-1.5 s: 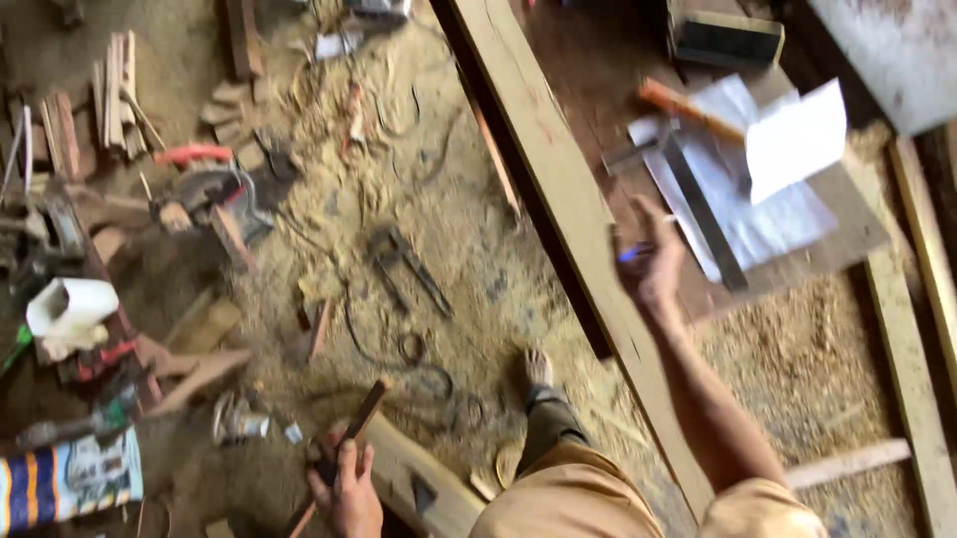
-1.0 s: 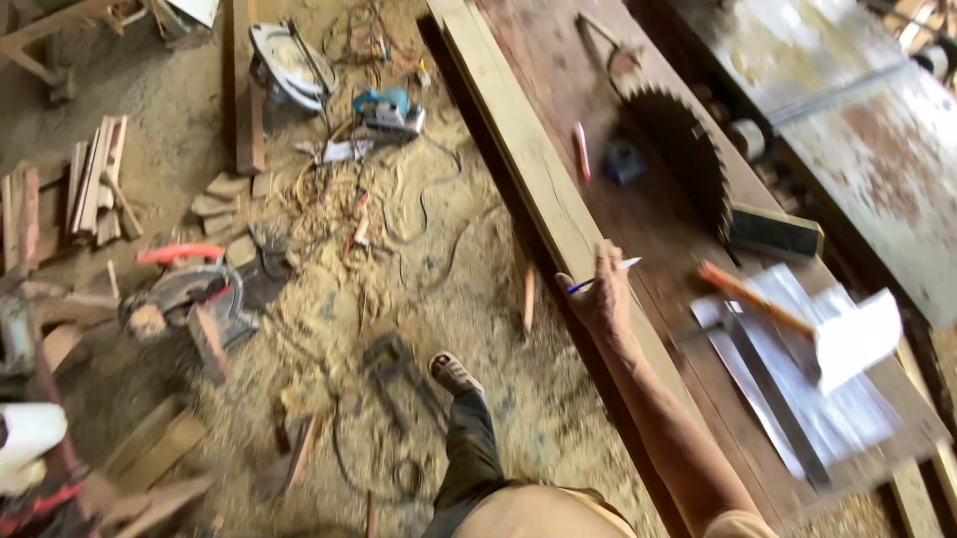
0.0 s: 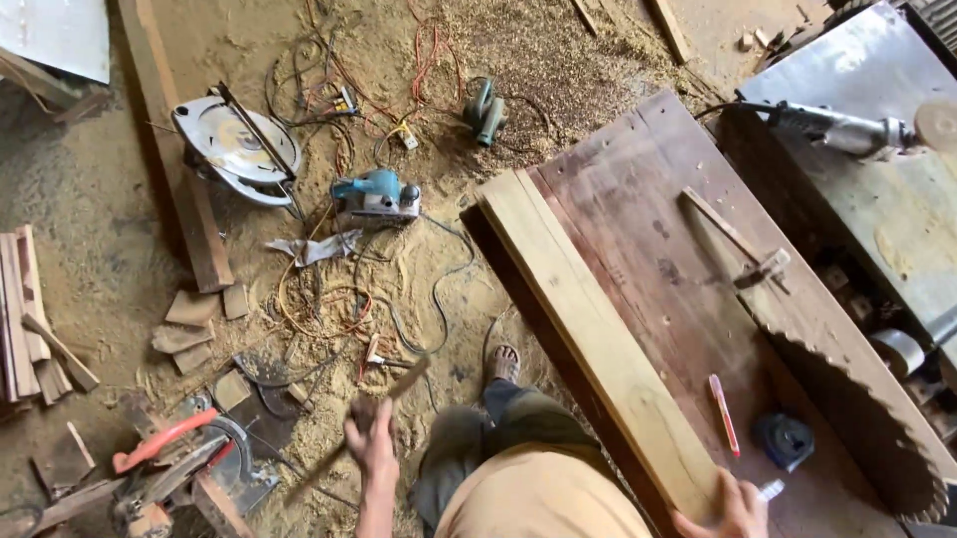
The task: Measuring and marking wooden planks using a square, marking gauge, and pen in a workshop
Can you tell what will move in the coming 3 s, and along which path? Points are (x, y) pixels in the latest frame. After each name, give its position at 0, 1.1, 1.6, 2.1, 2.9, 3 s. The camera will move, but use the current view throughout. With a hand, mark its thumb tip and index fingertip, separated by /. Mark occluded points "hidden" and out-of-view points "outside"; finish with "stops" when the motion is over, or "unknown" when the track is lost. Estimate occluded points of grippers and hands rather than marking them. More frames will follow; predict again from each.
long pale wooden planks (stacked pair): (658, 433) (536, 207) (543, 207) (656, 343) (696, 494) (696, 494)
long wooden marking gauge: (363, 421) (433, 150) (387, 66) (522, 53) (688, 279) (688, 279)
blue pen: (766, 493) (526, 172) (534, 160) (542, 158) (713, 352) (713, 352)
left hand: (385, 405)/(365, 399) (441, 135)/(415, 125) (402, 58)/(369, 53) (529, 65)/(523, 42) (677, 299)/(670, 256) (660, 349)/(671, 296)
right hand: (672, 515)/(715, 473) (515, 172)/(517, 153) (508, 176)/(515, 149) (519, 157)/(525, 145) (700, 417)/(707, 404) (719, 455)/(730, 446)

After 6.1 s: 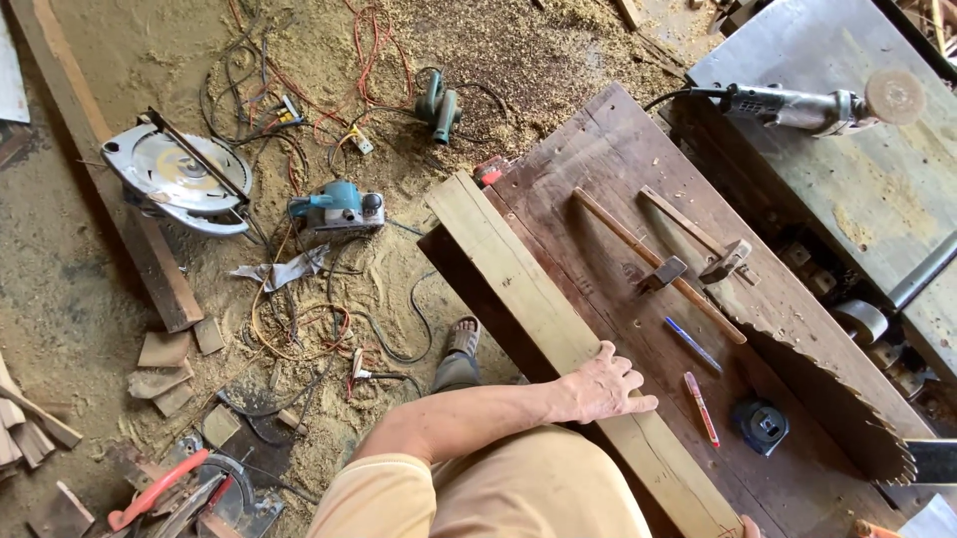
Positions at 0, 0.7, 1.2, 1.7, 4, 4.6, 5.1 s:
long pale wooden planks (stacked pair): (636, 426) (634, 434) (626, 460) (611, 449) (590, 425) (629, 464) (619, 461)
left hand: (598, 400)/(652, 402) (600, 409)/(655, 410) (561, 312)/(589, 292) (453, 177)/(450, 153) (468, 152)/(479, 183) (462, 163)/(478, 179) unknown

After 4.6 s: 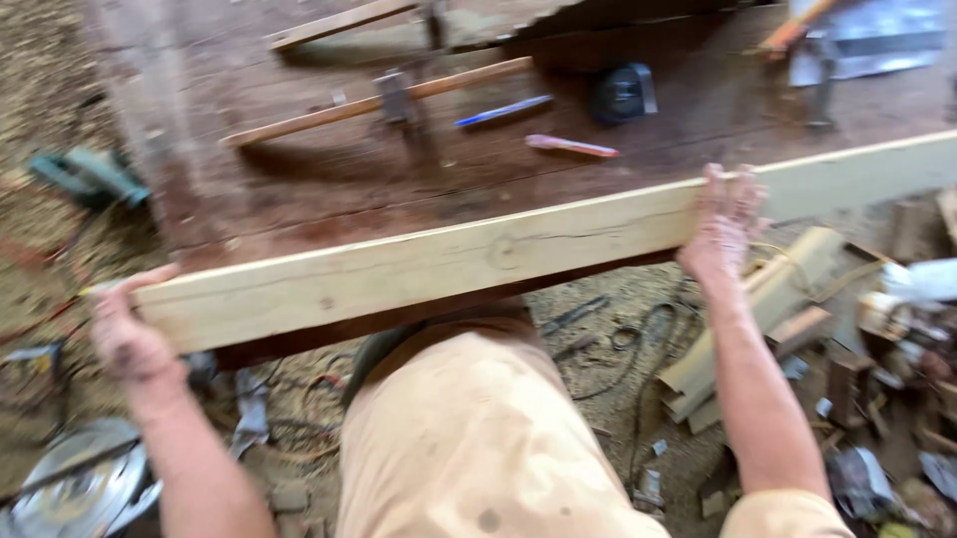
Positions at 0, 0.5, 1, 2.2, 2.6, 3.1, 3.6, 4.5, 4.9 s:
long pale wooden planks (stacked pair): (583, 233) (578, 221) (699, 206) stops
right hand: (698, 256)/(714, 169) (687, 251)/(702, 165) (670, 258)/(695, 186) (956, 236)/(938, 214) outside outside outside outside outside

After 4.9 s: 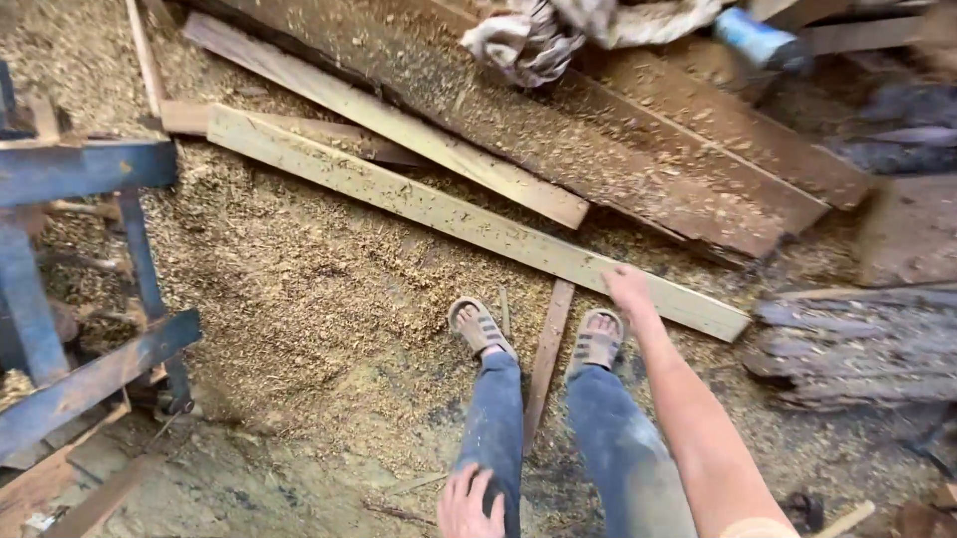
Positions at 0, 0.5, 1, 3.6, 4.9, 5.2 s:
shorter brown wooden plank: (389, 121) (396, 169) (376, 177) outside outside outside
left hand: (504, 500)/(490, 472) (479, 469)/(478, 462) (480, 477)/(481, 472) outside unknown
right hand: (604, 274)/(611, 285) (543, 298)/(529, 286) (547, 288)/(556, 287) outside outside outside

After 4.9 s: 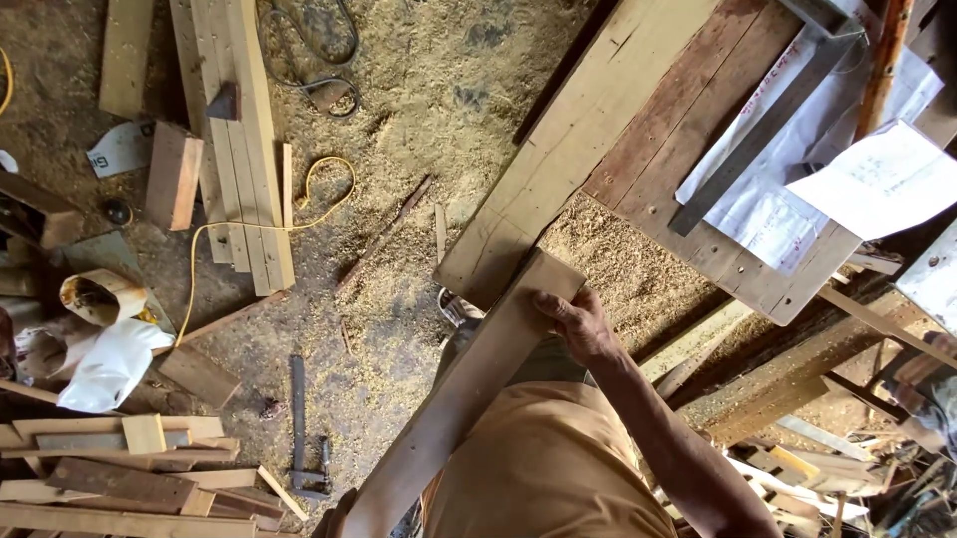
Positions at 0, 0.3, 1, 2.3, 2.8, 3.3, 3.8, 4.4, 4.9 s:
shorter brown wooden plank: (449, 411) (456, 409) (453, 402) (451, 398) (451, 397) (453, 399) (471, 380) (586, 98) (665, 6)
metal try square: (770, 120) (770, 120) (770, 120) (770, 120) (770, 120) (770, 120) (770, 120) (770, 120) (805, 89)
right hand: (543, 301)/(546, 298) (539, 287)/(545, 292) (523, 282)/(558, 263) (517, 275)/(556, 261) (517, 275)/(554, 261) (517, 275)/(556, 261) (589, 238)/(599, 232) (724, 156)/(765, 155) (739, 168)/(761, 166)

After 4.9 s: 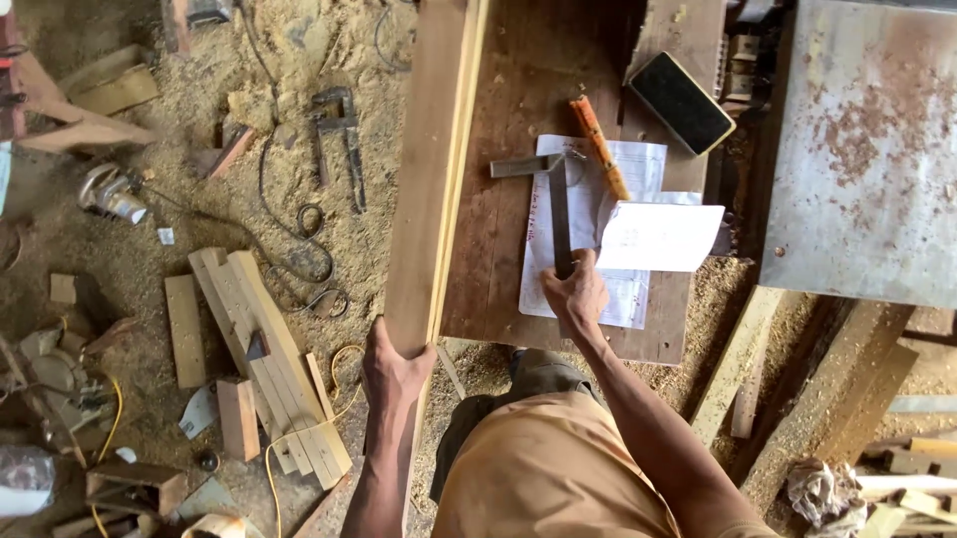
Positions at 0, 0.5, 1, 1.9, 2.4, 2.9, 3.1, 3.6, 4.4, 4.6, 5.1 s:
shorter brown wooden plank: (419, 224) (416, 295) (416, 295) (406, 359) (424, 346) (457, 319) (459, 321) (410, 427) stops
metal try square: (559, 206) (460, 264) (415, 463) outside (386, 531) (423, 510) (449, 477) (384, 528) (291, 429) (300, 404) (322, 395)
left hand: (431, 346)/(380, 318) (391, 412)/(350, 398) (415, 474)/(385, 437) outside unknown
right hand: (551, 274)/(571, 262) (503, 338)/(499, 314) (468, 464)/(453, 460) (402, 439)/(415, 428) (423, 455)/(412, 444) (465, 388)/(474, 379) (473, 441)/(471, 437) (469, 477)/(465, 456) (438, 481)/(441, 465) (418, 495)/(428, 473) (414, 479)/(433, 459)

